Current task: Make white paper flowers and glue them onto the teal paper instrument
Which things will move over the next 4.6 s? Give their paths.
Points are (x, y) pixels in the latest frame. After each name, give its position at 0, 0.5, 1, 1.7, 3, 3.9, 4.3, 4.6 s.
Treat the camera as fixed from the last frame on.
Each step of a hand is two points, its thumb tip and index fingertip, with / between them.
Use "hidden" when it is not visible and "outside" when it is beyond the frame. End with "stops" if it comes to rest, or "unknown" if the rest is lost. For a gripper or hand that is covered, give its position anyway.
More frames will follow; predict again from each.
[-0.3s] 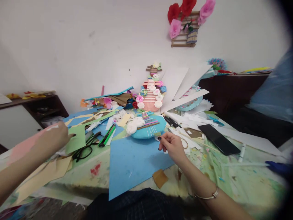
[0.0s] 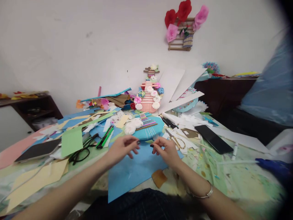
small green paper leaf: (156, 138) (152, 139) (152, 141) (153, 142) (140, 131) (145, 135) stops
gold-handled scissors: (177, 141) (177, 141) (177, 141) (177, 141) (171, 131) (154, 144) stops
left hand: (140, 142)/(138, 143) (153, 140)/(154, 141) (151, 140)/(152, 140) (152, 141)/(151, 143) (142, 131)/(140, 131) (148, 136)/(148, 137) stops
right hand: (151, 144)/(153, 149) (153, 141)/(154, 146) (153, 143)/(153, 148) (153, 140)/(154, 147) (168, 131)/(171, 128) (148, 149)/(153, 145) (148, 148)/(155, 147) (147, 148)/(155, 147)

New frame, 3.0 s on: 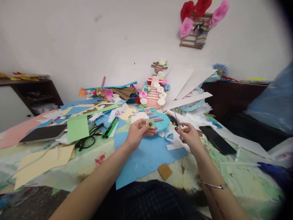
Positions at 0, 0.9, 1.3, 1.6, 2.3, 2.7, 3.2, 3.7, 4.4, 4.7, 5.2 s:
small green paper leaf: (151, 124) (156, 129) (156, 129) (156, 130) (155, 133) (153, 135) (151, 137) (149, 138) (148, 138) (150, 141) (151, 143)
gold-handled scissors: (179, 128) (163, 138) (164, 139) (164, 139) (164, 140) (163, 140) (163, 142) (163, 143) (165, 141) (162, 143) (162, 144)
left hand: (154, 124)/(150, 124) (159, 129)/(157, 131) (159, 130)/(158, 131) (159, 130)/(158, 131) (157, 132)/(157, 132) (155, 134)/(156, 134) (152, 137)/(154, 136) (151, 138)/(152, 138) (151, 138)/(151, 139) (152, 141)/(154, 140) (152, 143)/(155, 142)
right hand: (175, 127)/(178, 125) (157, 142)/(161, 139) (156, 141)/(163, 141) (156, 141)/(163, 142) (156, 145)/(164, 145) (157, 148)/(164, 146) (156, 150)/(163, 146) (156, 151)/(163, 148) (157, 147)/(162, 146) (155, 152)/(160, 147) (155, 154)/(160, 147)

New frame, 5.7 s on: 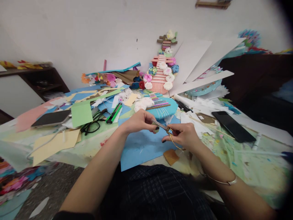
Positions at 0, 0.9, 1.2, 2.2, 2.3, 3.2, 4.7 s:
small green paper leaf: (156, 129) (158, 121) (159, 117) (160, 119) (159, 119) (153, 122) (153, 125)
left hand: (158, 129)/(159, 129) (159, 122)/(157, 127) (159, 117)/(158, 123) (160, 119)/(159, 123) (159, 119)/(158, 123) (154, 124)/(154, 128) (155, 128)/(156, 130)
right hand: (162, 140)/(168, 135) (161, 135)/(167, 129) (161, 133)/(168, 128) (162, 132)/(170, 131) (162, 132)/(170, 131) (161, 138)/(168, 134) (161, 140)/(169, 136)

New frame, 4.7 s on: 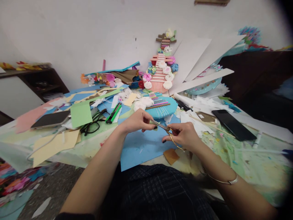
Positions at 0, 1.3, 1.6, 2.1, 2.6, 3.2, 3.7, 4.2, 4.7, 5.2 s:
small green paper leaf: (153, 125) (152, 126) (152, 121) (132, 98) (122, 96) (126, 95) (135, 97) (136, 99) stops
gold-handled scissors: (168, 130) (168, 131) (180, 117) (186, 118) (198, 118) hidden hidden hidden hidden hidden
teal paper instrument with white flowers: (159, 106) (159, 106) (159, 106) (159, 106) (156, 104) (155, 100) (153, 98) (152, 99) stops
left hand: (155, 128)/(155, 129) (153, 130)/(153, 132) (155, 124)/(154, 127) (135, 95)/(133, 102) (124, 92)/(126, 100) (121, 92)/(123, 94) (123, 94)/(125, 91) (134, 98)/(131, 99) (134, 99)/(126, 99) (133, 99)/(130, 100)
right hand: (161, 139)/(168, 135) (161, 140)/(171, 138) (172, 120)/(177, 119) (189, 122)/(187, 124) (170, 104)/(170, 104) (171, 105)/(170, 103) (170, 111)/(172, 101) stops

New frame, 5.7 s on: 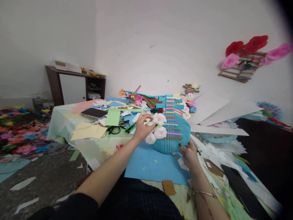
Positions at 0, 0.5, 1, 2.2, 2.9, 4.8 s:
small green paper leaf: (157, 126) (157, 126) (156, 125) (157, 126) (146, 119) hidden
teal paper instrument with white flowers: (169, 128) (169, 129) (169, 128) (169, 128) (169, 128) (171, 140)
left hand: (156, 124)/(155, 121) (156, 125)/(153, 123) (154, 123)/(152, 124) (155, 125)/(153, 124) (147, 119)/(145, 116) (156, 136)/(153, 135)
right hand: (178, 144)/(182, 135) (178, 144)/(182, 136) (178, 144)/(181, 137) (178, 144)/(182, 137) (178, 144)/(182, 137) (193, 139)/(194, 137)

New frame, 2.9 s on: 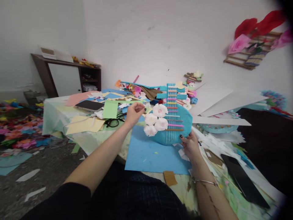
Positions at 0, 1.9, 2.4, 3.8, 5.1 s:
small green paper leaf: (146, 111) hidden hidden (168, 171) outside
teal paper instrument with white flowers: (171, 119) (172, 132) (174, 139) stops
left hand: (147, 110)/(144, 108) (157, 128)/(153, 128) (162, 135)/(159, 134) (156, 179)/(167, 184) outside
right hand: (179, 136)/(183, 129) (195, 131)/(195, 128) (262, 184)/(267, 182) outside unknown

